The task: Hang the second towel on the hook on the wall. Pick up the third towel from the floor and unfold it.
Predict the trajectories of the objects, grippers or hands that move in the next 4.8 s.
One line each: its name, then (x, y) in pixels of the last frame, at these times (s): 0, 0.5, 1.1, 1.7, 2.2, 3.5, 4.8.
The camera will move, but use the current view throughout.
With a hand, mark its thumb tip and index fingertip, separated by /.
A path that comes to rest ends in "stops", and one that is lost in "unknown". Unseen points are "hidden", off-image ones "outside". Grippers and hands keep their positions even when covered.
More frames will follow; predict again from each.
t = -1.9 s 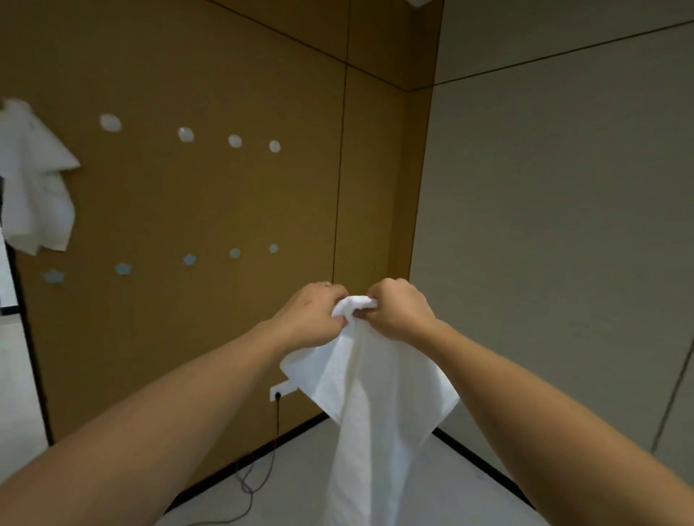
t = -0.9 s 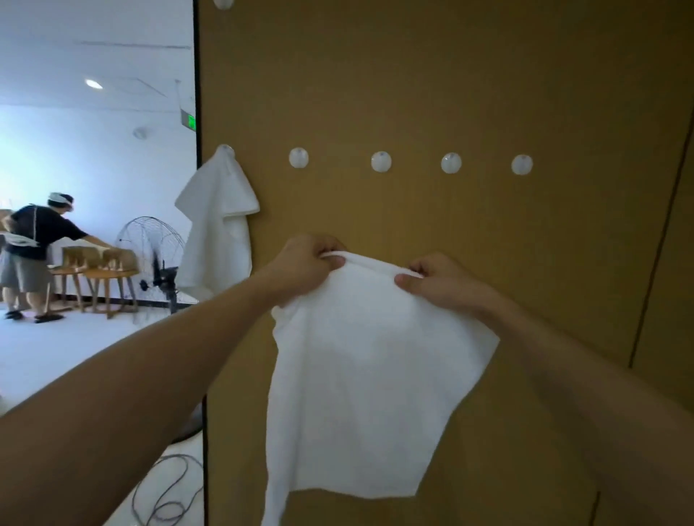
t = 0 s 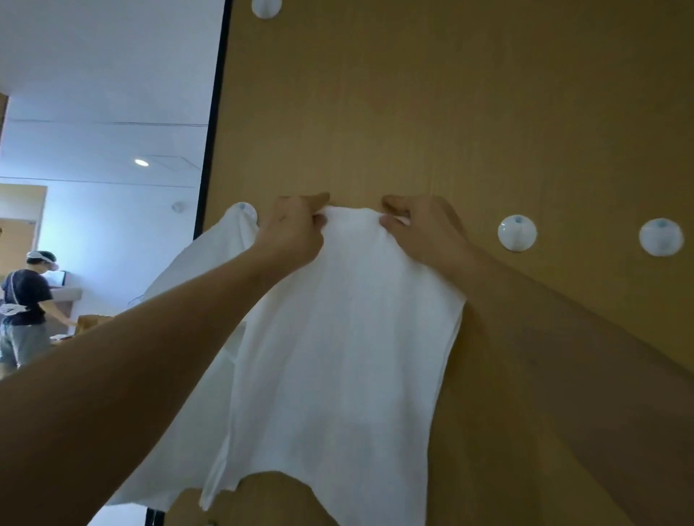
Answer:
white towel: (342, 358) (361, 350) (372, 397) (317, 392) (287, 365) hidden hidden
left hand: (317, 212)/(325, 193) (326, 212)/(343, 205) (358, 262)/(355, 283) (310, 346)/(326, 326) outside unknown
right hand: (385, 213)/(380, 205) (389, 215)/(375, 212) (366, 269)/(368, 289) (384, 391)/(376, 410) outside unknown

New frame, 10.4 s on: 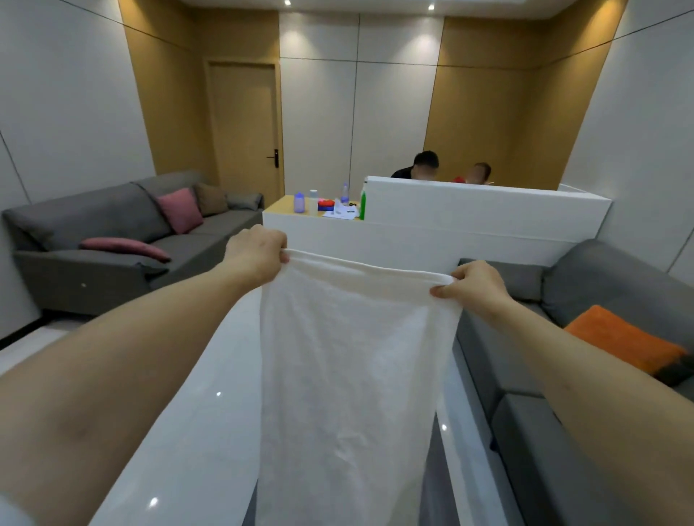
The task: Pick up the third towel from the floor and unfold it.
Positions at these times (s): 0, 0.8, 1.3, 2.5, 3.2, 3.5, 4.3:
white towel: (347, 390) (341, 336) outside outside outside outside (351, 516)
left hand: (284, 247)/(278, 254) (262, 314)/(268, 319) outside (284, 517)/(283, 509) (297, 521)/(285, 502) outside/(315, 491) (324, 519)/(312, 494)
right hand: (431, 292)/(446, 296) (412, 344)/(405, 348) outside (393, 521)/(395, 523) (381, 486)/(396, 482) (380, 481)/(388, 480) (389, 441)/(386, 445)

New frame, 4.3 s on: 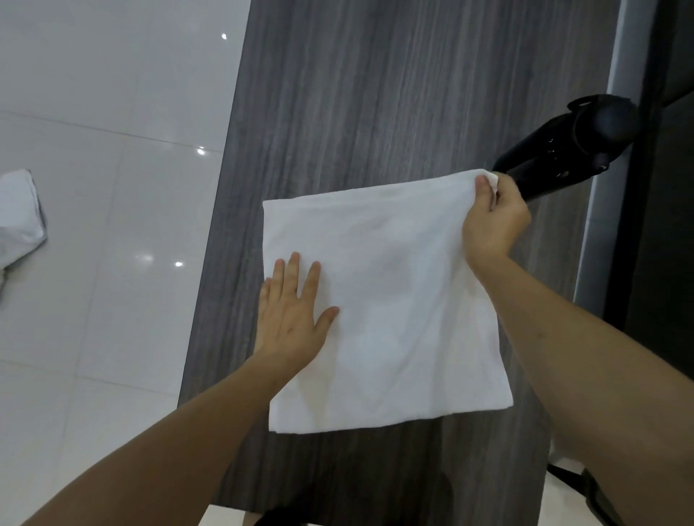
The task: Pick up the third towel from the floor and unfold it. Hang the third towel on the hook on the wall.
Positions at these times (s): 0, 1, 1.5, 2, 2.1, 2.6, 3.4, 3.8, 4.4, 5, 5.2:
white towel: (382, 306) (387, 289) (396, 357) hidden hidden hidden hidden hidden hidden hidden hidden
left hand: (333, 303)/(310, 260) (357, 437)/(349, 386) (318, 446)/(324, 441) unknown
right hand: (485, 178)/(474, 184) (382, 422)/(400, 368) (435, 468)/(420, 430) unknown

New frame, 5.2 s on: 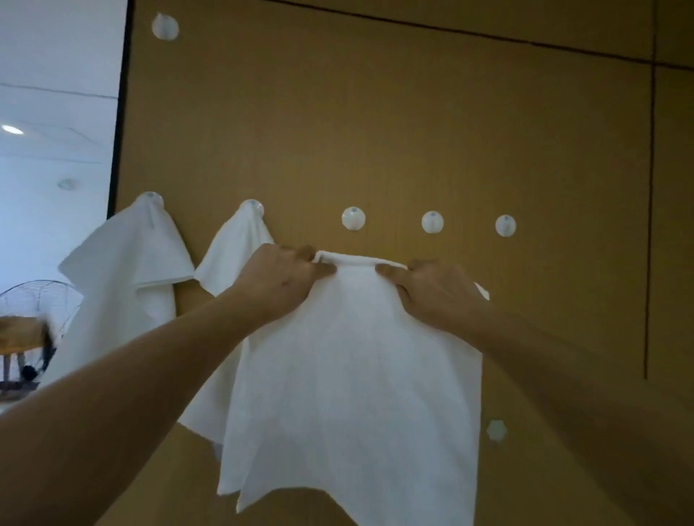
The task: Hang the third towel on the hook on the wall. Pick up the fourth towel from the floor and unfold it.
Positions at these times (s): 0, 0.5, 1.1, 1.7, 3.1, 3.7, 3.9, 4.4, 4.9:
white towel: (360, 385) (350, 302) (354, 321) (349, 302) hidden hidden hidden hidden hidden
left hand: (314, 271)/(335, 262) (322, 212)/(331, 199) (348, 242)/(357, 250) (325, 317)/(335, 305) unknown
right hand: (396, 276)/(374, 259) (375, 208)/(361, 202) (366, 232)/(353, 236) (375, 347)/(375, 356) unknown

